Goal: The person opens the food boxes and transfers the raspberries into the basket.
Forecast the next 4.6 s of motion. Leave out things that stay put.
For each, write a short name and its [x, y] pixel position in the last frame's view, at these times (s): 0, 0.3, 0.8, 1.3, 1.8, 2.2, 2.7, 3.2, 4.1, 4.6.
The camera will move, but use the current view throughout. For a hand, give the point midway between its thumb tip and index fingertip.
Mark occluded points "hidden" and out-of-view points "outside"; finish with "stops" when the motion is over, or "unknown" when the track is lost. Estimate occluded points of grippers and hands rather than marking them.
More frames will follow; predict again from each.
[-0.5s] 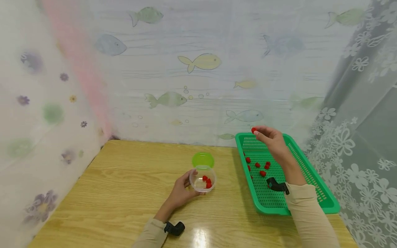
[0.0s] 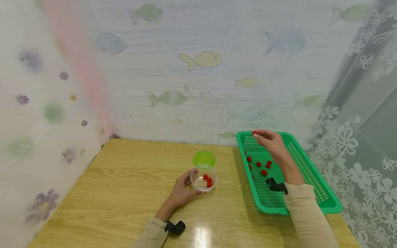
red raspberry: [254, 133] [257, 134] [252, 159] stops
right hand: [253, 134] [255, 135] [255, 134] [231, 156] [207, 176] [200, 174] [200, 184] [203, 187] stops

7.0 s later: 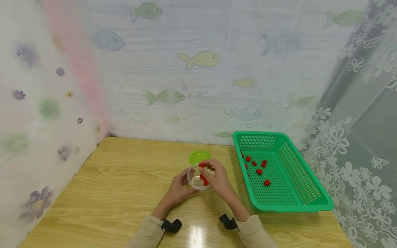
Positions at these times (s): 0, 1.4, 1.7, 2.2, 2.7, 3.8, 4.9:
red raspberry: [202, 165] [243, 154] [246, 146] [253, 140] [256, 140] [250, 162] [250, 162]
right hand: [197, 167] [239, 154] [244, 148] [251, 141] [253, 140] [251, 142] [199, 169]

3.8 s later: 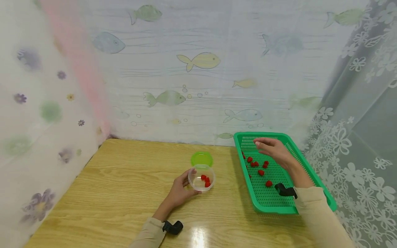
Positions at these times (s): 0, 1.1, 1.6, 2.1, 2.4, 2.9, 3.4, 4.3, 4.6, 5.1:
red raspberry: [203, 177] [203, 177] [203, 177] [203, 177] [203, 177] [198, 179] [199, 179] [199, 178] [198, 176] [202, 167]
right hand: [252, 143] [200, 171] [198, 175] [201, 181] [202, 183] [197, 181] [197, 182] [197, 182] [196, 178] [199, 169]

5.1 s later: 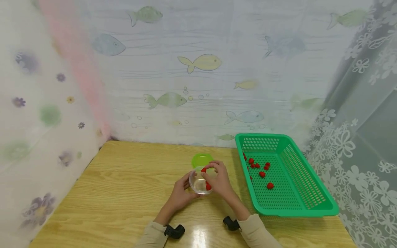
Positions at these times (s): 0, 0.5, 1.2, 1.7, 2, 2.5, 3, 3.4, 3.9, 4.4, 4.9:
red raspberry: [203, 169] [204, 167] [209, 172] [230, 171] [247, 165] [261, 155] [266, 151] [264, 147] stops
right hand: [201, 172] [201, 169] [205, 174] [227, 172] [243, 166] [256, 157] [262, 153] [261, 148] stops

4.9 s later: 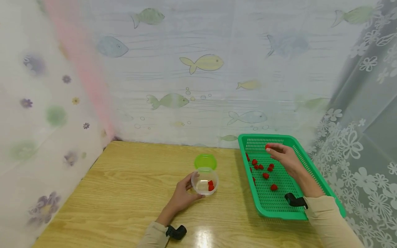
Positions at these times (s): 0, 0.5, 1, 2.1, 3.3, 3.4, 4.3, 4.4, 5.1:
red raspberry: [267, 147] [267, 195] stops
red raspberry: [211, 187] [211, 187] [211, 187] hidden hidden hidden [251, 161] [261, 155] [256, 141]
right hand: [265, 147] [265, 144] [252, 148] [205, 185] [208, 188] [206, 189] [249, 161] [258, 155] [254, 141]

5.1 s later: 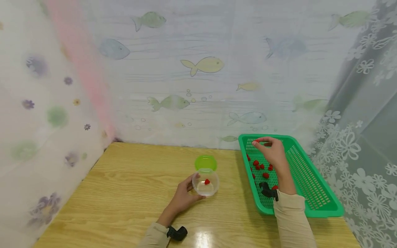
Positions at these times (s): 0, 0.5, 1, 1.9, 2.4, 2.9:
red raspberry: [256, 142] [264, 183] stops
red raspberry: [207, 182] [207, 182] [207, 182] [206, 179] [246, 162] [260, 164]
right hand: [253, 142] [249, 145] [204, 180] [204, 180] [243, 164] [258, 164]

